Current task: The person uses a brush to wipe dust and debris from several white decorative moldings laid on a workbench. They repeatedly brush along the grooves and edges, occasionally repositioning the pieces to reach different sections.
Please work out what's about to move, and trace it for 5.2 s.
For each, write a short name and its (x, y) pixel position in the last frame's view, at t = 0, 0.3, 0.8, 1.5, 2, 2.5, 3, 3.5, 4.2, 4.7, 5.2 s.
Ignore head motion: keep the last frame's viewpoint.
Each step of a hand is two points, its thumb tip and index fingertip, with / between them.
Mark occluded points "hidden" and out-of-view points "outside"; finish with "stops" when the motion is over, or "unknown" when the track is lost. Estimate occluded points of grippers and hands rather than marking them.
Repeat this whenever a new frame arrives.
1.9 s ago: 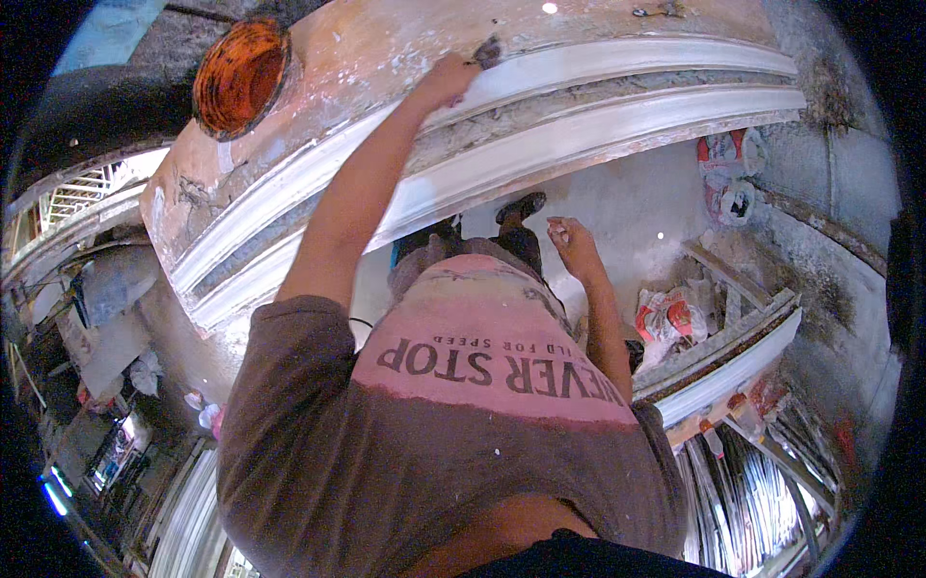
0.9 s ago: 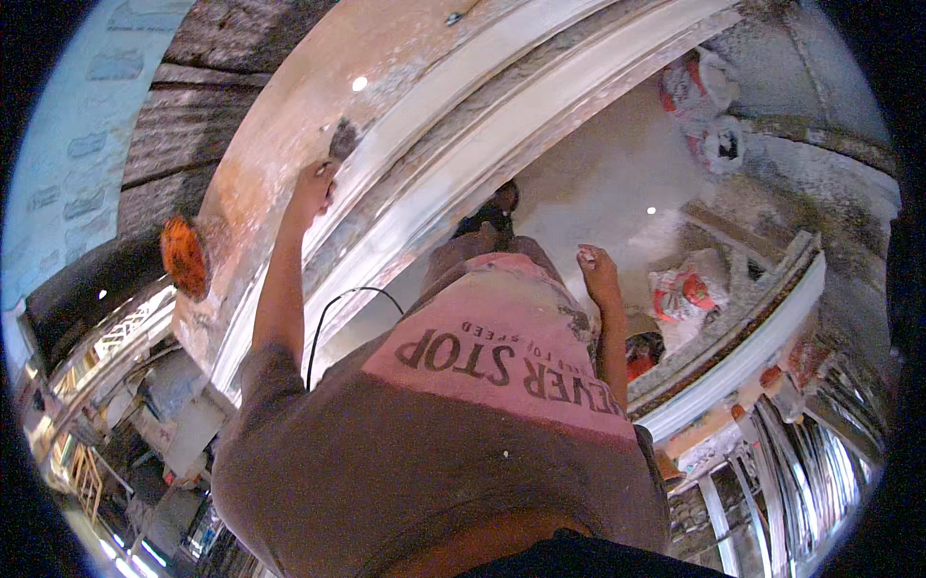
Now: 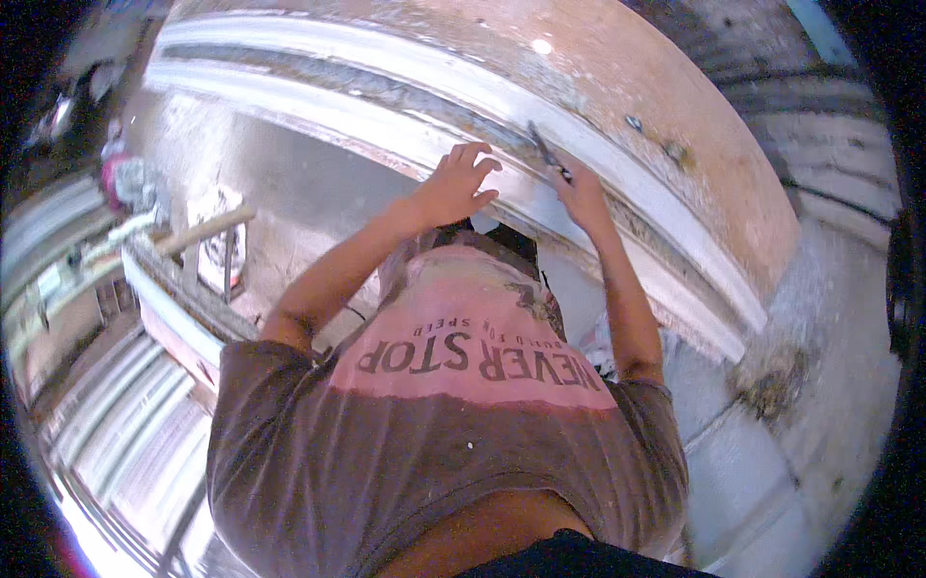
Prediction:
small paintbrush with dark handle: (546, 150) (504, 111) (335, 20) (304, 36) (282, 37) (258, 38) (303, 44) (292, 45) (324, 46) (223, 42) (304, 54)
left hand: (493, 193)/(497, 166) (527, 265)/(536, 254) (482, 259)/(496, 255) (386, 203)/(402, 182) (362, 185)/(381, 171) (350, 209)/(361, 199) (315, 213)/(336, 189) (314, 205)/(337, 175) (286, 199)/(313, 176) (302, 213)/(323, 205) (281, 203)/(299, 198)
right hand: (548, 170)/(552, 156) (513, 130)/(516, 113) (331, 42)/(340, 40) (306, 47)/(314, 40) (287, 47)/(297, 41) (262, 49)/(271, 42) (300, 56)/(310, 50) (290, 56)/(299, 48) (324, 56)/(333, 54) (230, 48)/(239, 42) (309, 57)/(303, 49)

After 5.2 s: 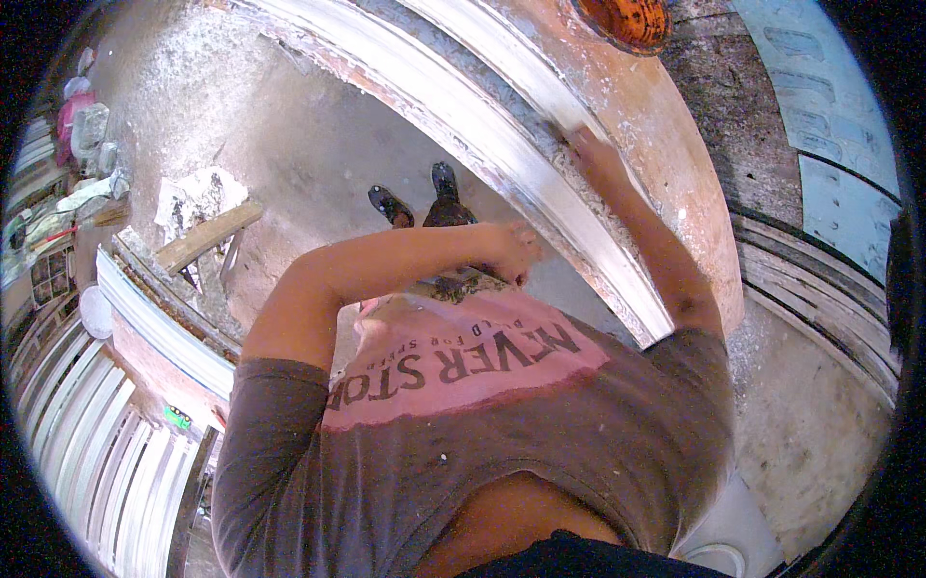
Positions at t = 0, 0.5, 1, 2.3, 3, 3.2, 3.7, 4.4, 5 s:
small paintbrush with dark handle: (560, 136) (461, 42) (478, 33) outside outside outside outside outside outside
left hand: (512, 292)/(516, 285) (482, 287)/(491, 272) (457, 229)/(463, 214) (417, 159)/(417, 152) outside outside outside stops
right hand: (569, 148)/(560, 129) (465, 58)/(465, 43) (473, 50)/(486, 45) outside outside outside outside outside outside

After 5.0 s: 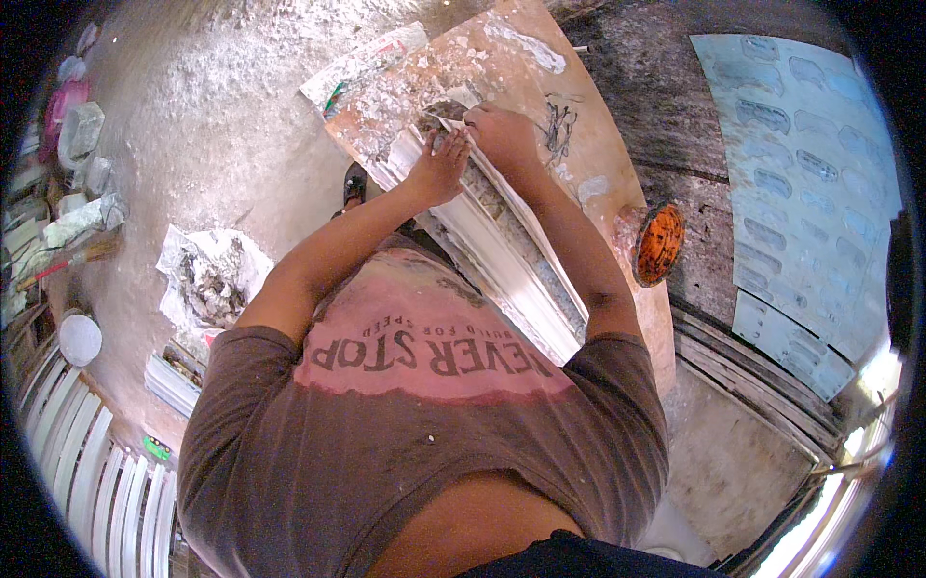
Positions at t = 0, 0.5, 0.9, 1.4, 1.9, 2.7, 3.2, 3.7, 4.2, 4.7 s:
small paintbrush with dark handle: (453, 113) (472, 103) (451, 116) (464, 95) (467, 189) (418, 156) (417, 150) (455, 181) (447, 167) (434, 151)
left hand: (458, 188)/(465, 146) (458, 186)/(466, 144) (458, 186)/(465, 145) (456, 179)/(462, 145) (380, 140)/(360, 132) (401, 171)/(388, 175) (402, 171)/(385, 180) (361, 171)/(359, 181) (365, 127)/(363, 136) (404, 151)/(420, 140)
right hand: (472, 129)/(476, 123) (486, 116)/(491, 107) (469, 130)/(473, 120) (470, 116)/(477, 107) (476, 203)/(480, 188) (435, 176)/(439, 163) (429, 168)/(432, 155) (456, 200)/(461, 181) (447, 192)/(455, 175) (446, 261)/(460, 258)

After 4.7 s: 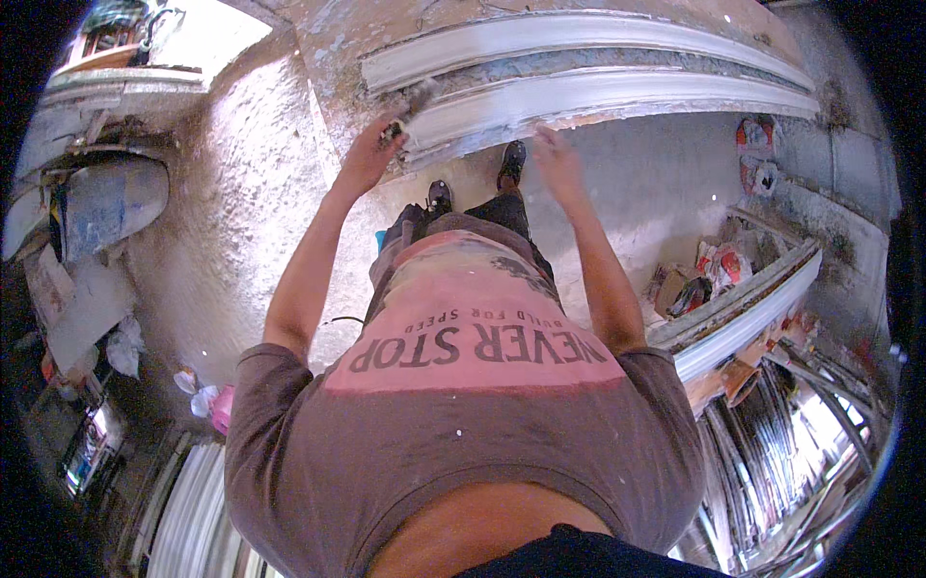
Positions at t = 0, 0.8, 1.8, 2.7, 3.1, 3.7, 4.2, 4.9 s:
small paintbrush with dark handle: (411, 110) (453, 100) (509, 88) (653, 71) (646, 74) (471, 89) (596, 63) (647, 74)
left hand: (399, 137)/(396, 118) (431, 106)/(428, 97) (500, 93)/(497, 84) (646, 76)/(635, 69) (633, 84)/(623, 76) (461, 110)/(458, 106) (591, 72)/(580, 79) (639, 79)/(631, 67)
right hand: (531, 142)/(537, 127) (589, 173)/(586, 171) (618, 197)/(616, 192) (652, 195)/(649, 192) (630, 188)/(627, 185) (577, 204)/(575, 198) (622, 194)/(621, 189) (662, 179)/(660, 173)

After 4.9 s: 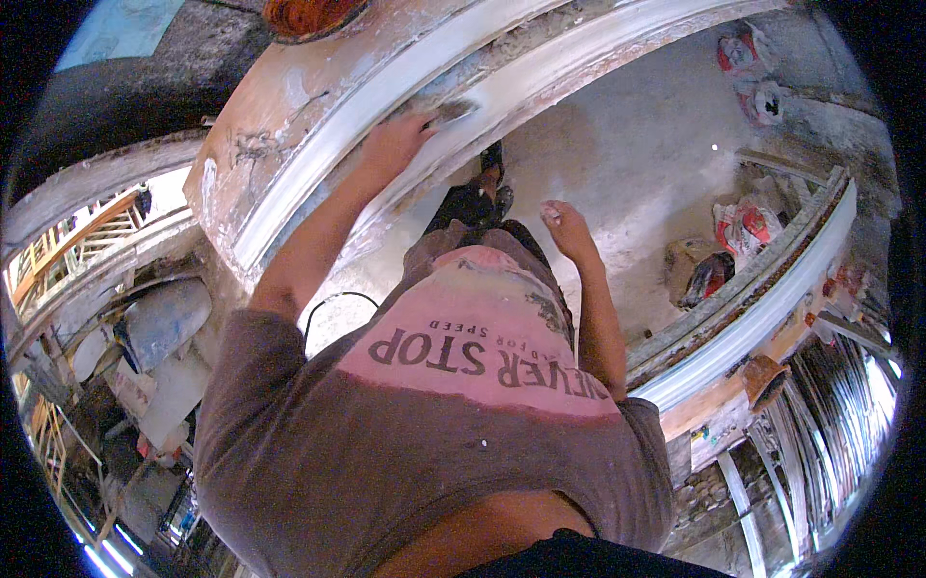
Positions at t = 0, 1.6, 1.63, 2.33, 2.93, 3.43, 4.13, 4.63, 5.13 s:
small paintbrush with dark handle: (449, 113) outside outside outside (757, 6) outside (677, 24) (601, 52) (545, 83)
left hand: (432, 133)/(429, 116) outside/(651, 4) outside/(658, 2) outside (755, 10)/(750, 11) (740, 35)/(737, 32) (711, 69)/(709, 66) (635, 75)/(633, 65) (558, 119)/(543, 105)
right hand: (545, 213)/(547, 202) (704, 102)/(702, 98) (714, 104)/(712, 100) (766, 90)/(763, 90) (762, 16)/(756, 7) (763, 2)/outside (688, 16)/(676, 13) (617, 42)/(602, 39) (567, 88)/(552, 88)

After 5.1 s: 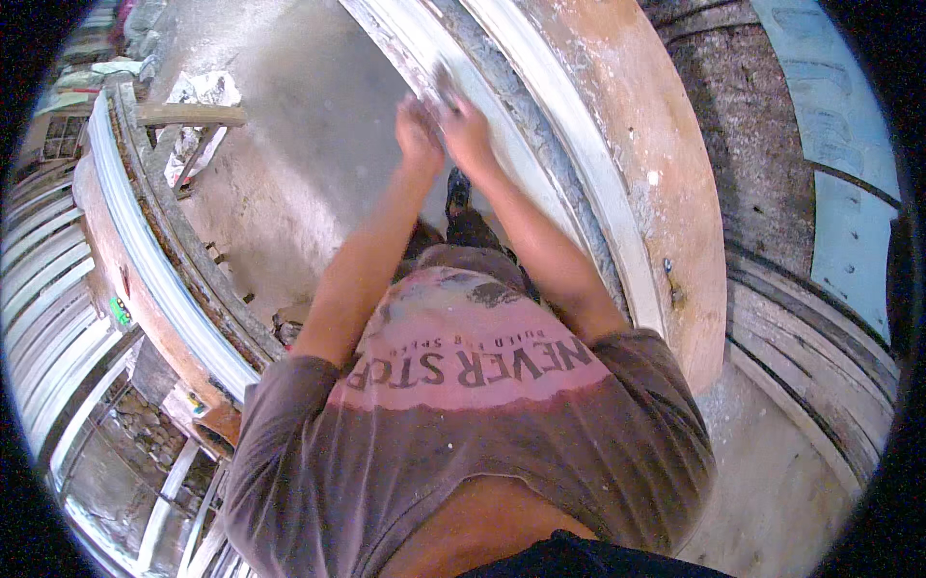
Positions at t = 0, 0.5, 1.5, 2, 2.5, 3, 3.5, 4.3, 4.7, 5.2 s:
small paintbrush with dark handle: (447, 87) (516, 204) outside outside (432, 55) outside outside outside outside outside
left hand: (406, 100)/(425, 89) (359, 70)/(377, 67) outside (304, 20)/(324, 17) outside outside outside outside outside outside
right hand: (440, 106)/(445, 97) (523, 226)/(519, 197) (372, 15)/outside outside (422, 65)/(423, 72) outside outside outside outside outside

